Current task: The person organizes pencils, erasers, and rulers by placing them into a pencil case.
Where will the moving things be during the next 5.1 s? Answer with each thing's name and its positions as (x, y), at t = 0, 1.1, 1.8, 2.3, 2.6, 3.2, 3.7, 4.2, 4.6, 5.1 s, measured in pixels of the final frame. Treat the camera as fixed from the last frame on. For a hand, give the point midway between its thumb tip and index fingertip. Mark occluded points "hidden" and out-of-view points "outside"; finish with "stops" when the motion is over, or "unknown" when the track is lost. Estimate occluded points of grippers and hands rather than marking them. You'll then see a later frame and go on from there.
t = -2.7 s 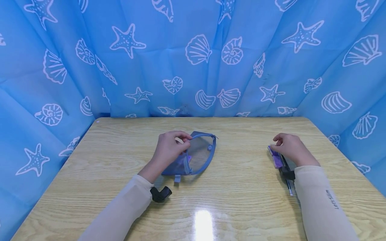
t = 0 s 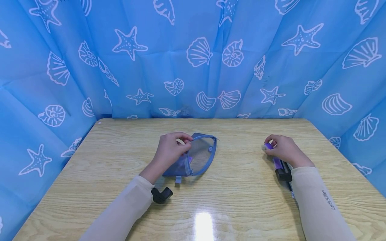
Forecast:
dark purple eraser: (268, 146) (260, 147) (255, 148) (250, 146) (247, 144) (241, 144) (230, 145) (222, 146) (217, 145) (210, 147)
right hand: (269, 148) (261, 148) (256, 149) (252, 148) (249, 146) (244, 146) (233, 147) (224, 148) (219, 147) (212, 148)

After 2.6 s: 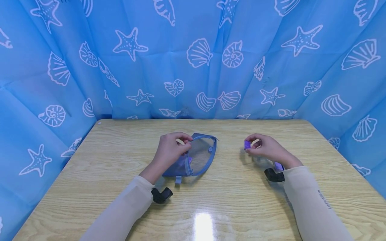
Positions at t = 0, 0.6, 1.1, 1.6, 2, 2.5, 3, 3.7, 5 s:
dark purple eraser: (247, 145) (241, 145) (230, 146) (222, 146) (217, 145) (210, 147) (204, 149) (197, 149) hidden
right hand: (249, 147) (244, 146) (233, 147) (224, 148) (219, 148) (212, 149) (206, 151) (198, 151) (194, 149)

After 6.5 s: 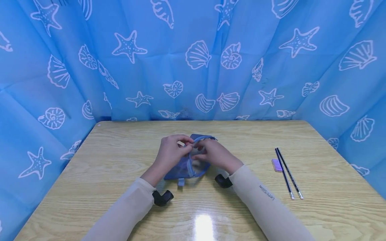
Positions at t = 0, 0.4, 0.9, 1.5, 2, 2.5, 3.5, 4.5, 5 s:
light purple eraser: (277, 165) (277, 165) (277, 165) (277, 165) (276, 163) (276, 164) (274, 162) (263, 157) (253, 154)
right hand: (196, 154) (215, 153) (245, 148) (272, 156) (277, 164) (278, 166) (275, 165) (264, 158) (255, 154)

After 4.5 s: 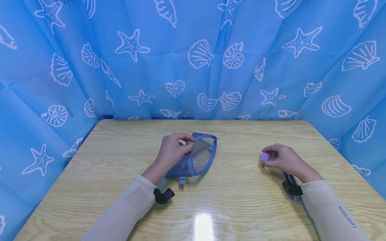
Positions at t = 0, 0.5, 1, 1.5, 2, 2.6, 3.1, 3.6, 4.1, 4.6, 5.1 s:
light purple eraser: (265, 157) (254, 153) (242, 150) (228, 149) (217, 150) (208, 152) (202, 152) (199, 151) stops
right hand: (266, 158) (256, 154) (244, 151) (230, 150) (219, 151) (209, 153) (203, 153) (200, 151) (197, 152) (198, 152) (211, 151)

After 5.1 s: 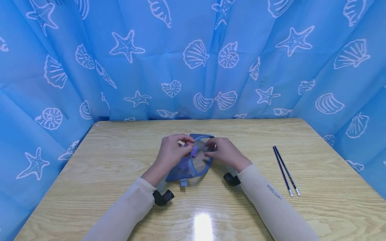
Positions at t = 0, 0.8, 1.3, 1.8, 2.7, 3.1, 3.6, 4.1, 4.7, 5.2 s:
dark blue pencil: (282, 171) (282, 171) (282, 171) (283, 170) (280, 170) (279, 169) (278, 168) (276, 165) (267, 160) (259, 157)
right hand: (208, 151) (258, 148) (280, 155) (281, 161) (280, 162) (280, 163) (277, 160) (276, 154) (268, 148) (261, 148)

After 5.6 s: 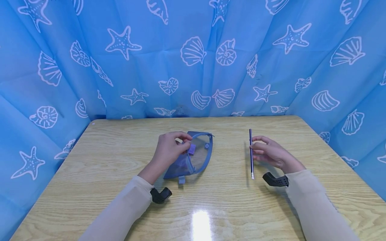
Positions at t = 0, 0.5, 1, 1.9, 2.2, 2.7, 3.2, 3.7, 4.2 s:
dark blue pencil: (252, 153) (244, 154) (234, 158) (221, 161) (218, 160) (212, 158) (205, 155) (201, 155) (197, 153)
right hand: (254, 144) (247, 144) (237, 150) (222, 154) (218, 153) (213, 150) (209, 147) (205, 145) (201, 145)

